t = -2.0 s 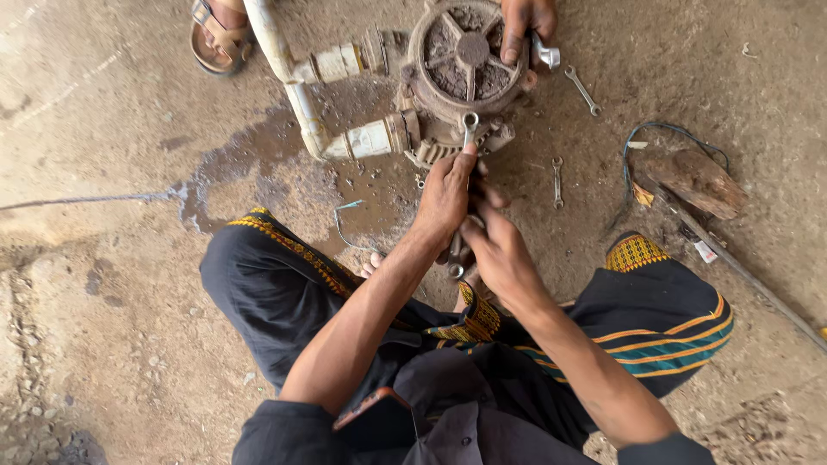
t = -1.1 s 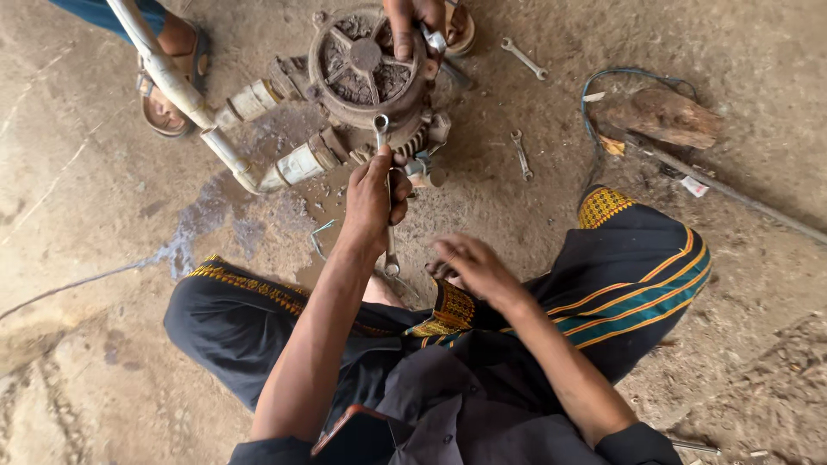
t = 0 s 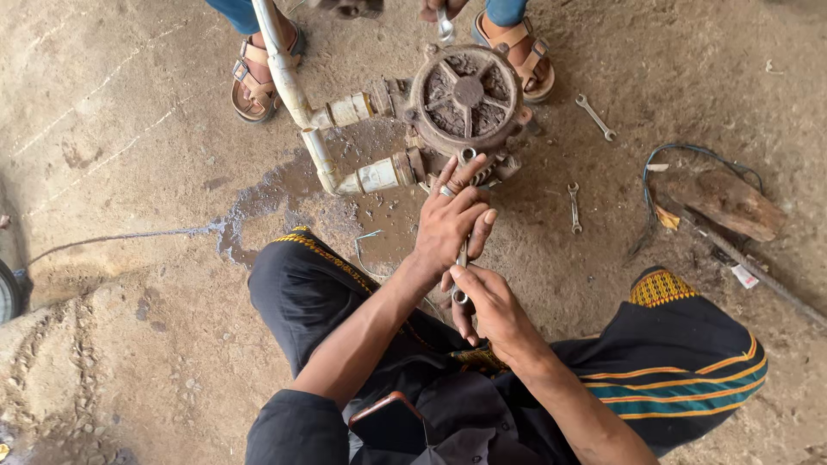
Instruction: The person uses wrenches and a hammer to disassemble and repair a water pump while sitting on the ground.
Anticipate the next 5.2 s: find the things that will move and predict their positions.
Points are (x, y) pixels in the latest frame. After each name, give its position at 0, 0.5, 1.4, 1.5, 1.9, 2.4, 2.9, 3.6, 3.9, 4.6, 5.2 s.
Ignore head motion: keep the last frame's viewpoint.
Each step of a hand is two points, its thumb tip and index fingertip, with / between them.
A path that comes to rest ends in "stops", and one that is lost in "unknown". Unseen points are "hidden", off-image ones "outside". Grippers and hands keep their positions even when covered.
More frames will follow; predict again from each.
hammer with metal handle: (349, 6) (349, 6) (349, 6) (349, 6) (349, 6) (349, 6) (349, 6) (516, 36) (594, 35) (568, 294) (542, 233)
left hand: (493, 209)/(489, 212) (485, 208)/(484, 215) (483, 211)/(485, 215) (483, 210)/(485, 216) (482, 210)/(482, 213) (484, 214)/(485, 217) (481, 212)/(482, 212) (476, 218)/(478, 211) (479, 211)/(480, 214) (490, 221)/(482, 213) (504, 229)/(484, 207)
right hand: (460, 269)/(445, 291) (544, 228)/(529, 242) (525, 257)/(525, 262) (525, 257)/(526, 263) (531, 243)/(530, 248) (511, 249)/(510, 254) (398, 102)/(400, 96) outside (648, 12)/(612, 23) (579, 333)/(586, 301) (556, 263)/(540, 285)

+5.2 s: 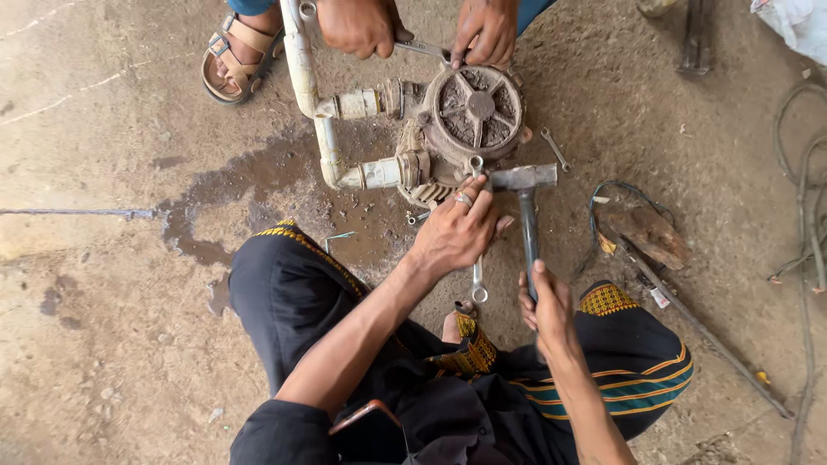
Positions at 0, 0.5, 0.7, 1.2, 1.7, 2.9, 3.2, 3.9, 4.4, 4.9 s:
hammer with metal handle: (530, 232) (530, 188) (532, 180) (527, 186) (535, 184) (564, 163) (543, 176) (535, 189) (531, 186) (546, 179)
left hand: (508, 223)/(486, 203) (512, 223)/(491, 201) (510, 224)/(495, 204) (513, 227)/(495, 203) (507, 221)/(489, 204) (502, 216)/(486, 207) (502, 214)/(487, 204) (500, 216)/(484, 209) (491, 210)/(488, 206) (486, 205)/(481, 204)
right hand: (540, 260)/(523, 281) (544, 222)/(564, 237) (545, 216)/(562, 227) (543, 220)/(561, 239) (545, 218)/(564, 239) (582, 202)/(584, 222) (559, 209)/(572, 218) (545, 217)/(558, 234) (540, 217)/(557, 233) (554, 216)/(567, 238)

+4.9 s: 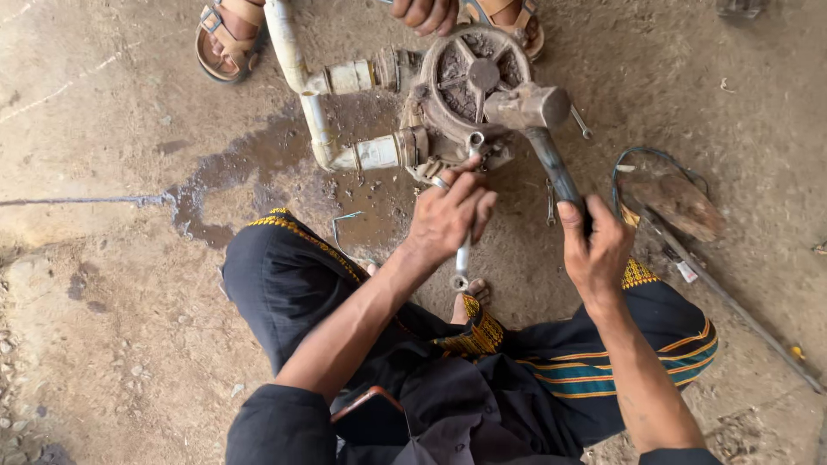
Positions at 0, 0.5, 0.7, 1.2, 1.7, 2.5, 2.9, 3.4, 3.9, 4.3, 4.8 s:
long double-ended ring wrench: (468, 213) (475, 219) (475, 221) (470, 216) (470, 220) (470, 237) (440, 291) (427, 263) stops
hammer with metal handle: (553, 165) (557, 164) (531, 186) (533, 166) (539, 175) (584, 253) (574, 300) (563, 294) (609, 270) (647, 173) (493, 76)
left hand: (488, 196)/(484, 195) (502, 208)/(488, 201) (495, 207)/(493, 203) (495, 205)/(491, 199) (492, 203)/(489, 201) (496, 230)/(486, 237) (450, 299)/(444, 295) (429, 264)/(425, 268) (434, 264)/(429, 265) (432, 269)/(422, 269) (427, 262)/(426, 264)
right hand: (563, 206)/(578, 228) (567, 208)/(578, 225) (542, 211)/(556, 230) (547, 204)/(561, 220) (551, 212)/(570, 229) (581, 282)/(564, 298) (568, 309)/(554, 324) (542, 308)/(540, 323) (579, 296)/(561, 304) (584, 240)/(590, 242) (532, 170)/(494, 151)

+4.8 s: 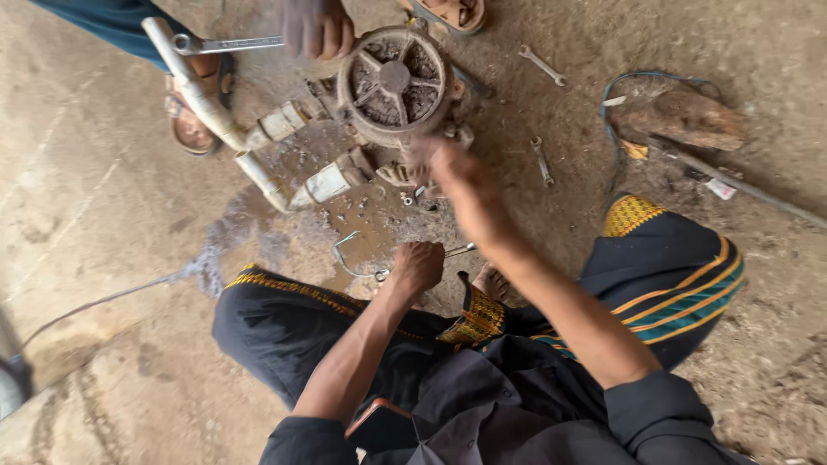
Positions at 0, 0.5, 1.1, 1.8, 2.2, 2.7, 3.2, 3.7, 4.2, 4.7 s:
long double-ended ring wrench: (428, 261) (430, 265) (463, 251) (460, 256) (459, 258) (459, 258) (458, 258) (462, 249) (534, 195) (566, 144)
hammer with metal handle: (408, 96) (285, 64) stops
right hand: (440, 162)/(411, 150) (447, 269)/(456, 275) (466, 252)/(481, 269) (469, 258)/(482, 270) (467, 259)/(480, 272) (467, 259)/(480, 274) (466, 260)/(478, 271) (471, 248)/(481, 266) (515, 210)/(507, 214) (473, 237)/(470, 237)

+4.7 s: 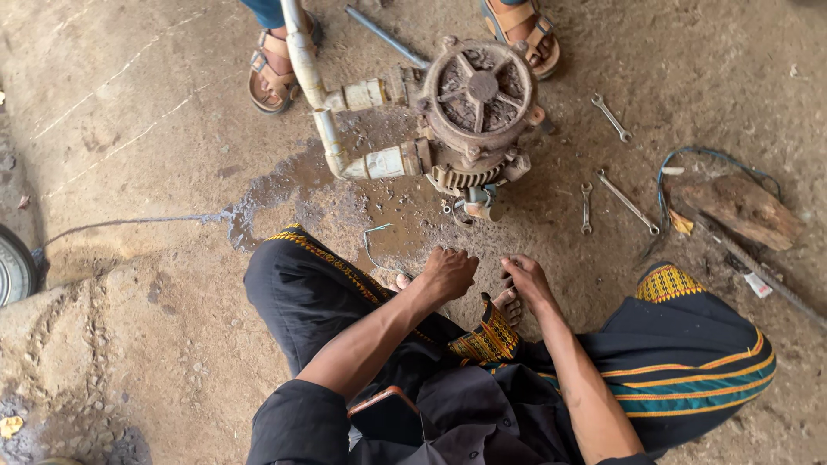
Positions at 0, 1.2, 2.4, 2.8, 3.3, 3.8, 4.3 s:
left hand: (468, 273)/(460, 269) (470, 269)/(463, 267) (473, 272)/(464, 266) (473, 273)/(465, 265) (469, 269)/(463, 268) (504, 244)/(509, 235) (348, 162)/(349, 177)
right hand: (506, 261)/(502, 260) (502, 259)/(500, 260) (504, 256)/(502, 255) (504, 258)/(500, 257) (503, 259)/(501, 258) (502, 255)/(499, 258) (556, 132)/(570, 104)

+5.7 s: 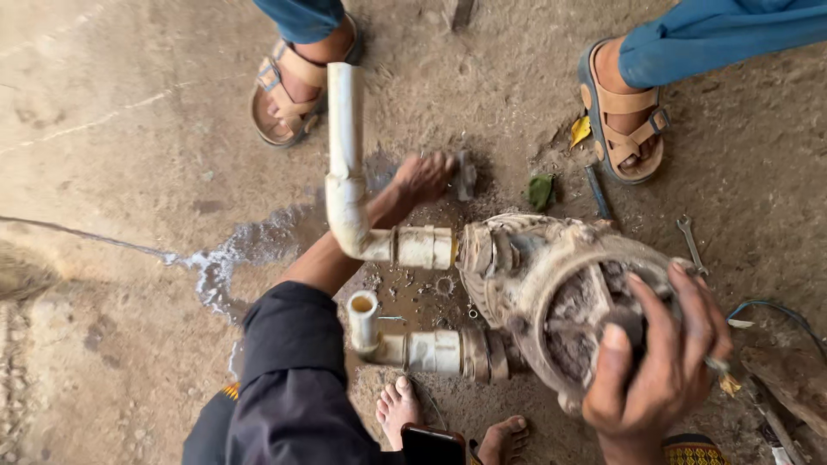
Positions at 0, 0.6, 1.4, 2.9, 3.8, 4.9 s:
hammer with metal handle: (433, 172) (211, 277) outside (610, 430) (566, 407) (591, 417)
rusty water pump with white pipes: (575, 304) (575, 304) (575, 304) (566, 319) (541, 286) (584, 287)
left hand: (447, 186)/(445, 162) (222, 285)/(267, 275) outside (489, 370)/(487, 342) (487, 376)/(433, 341) (503, 344)/(483, 324)
right hand: (618, 325)/(636, 280) (603, 338)/(626, 288) outside/(550, 436) (583, 405)/(587, 408) (545, 400)/(556, 395) (542, 365)/(546, 353)

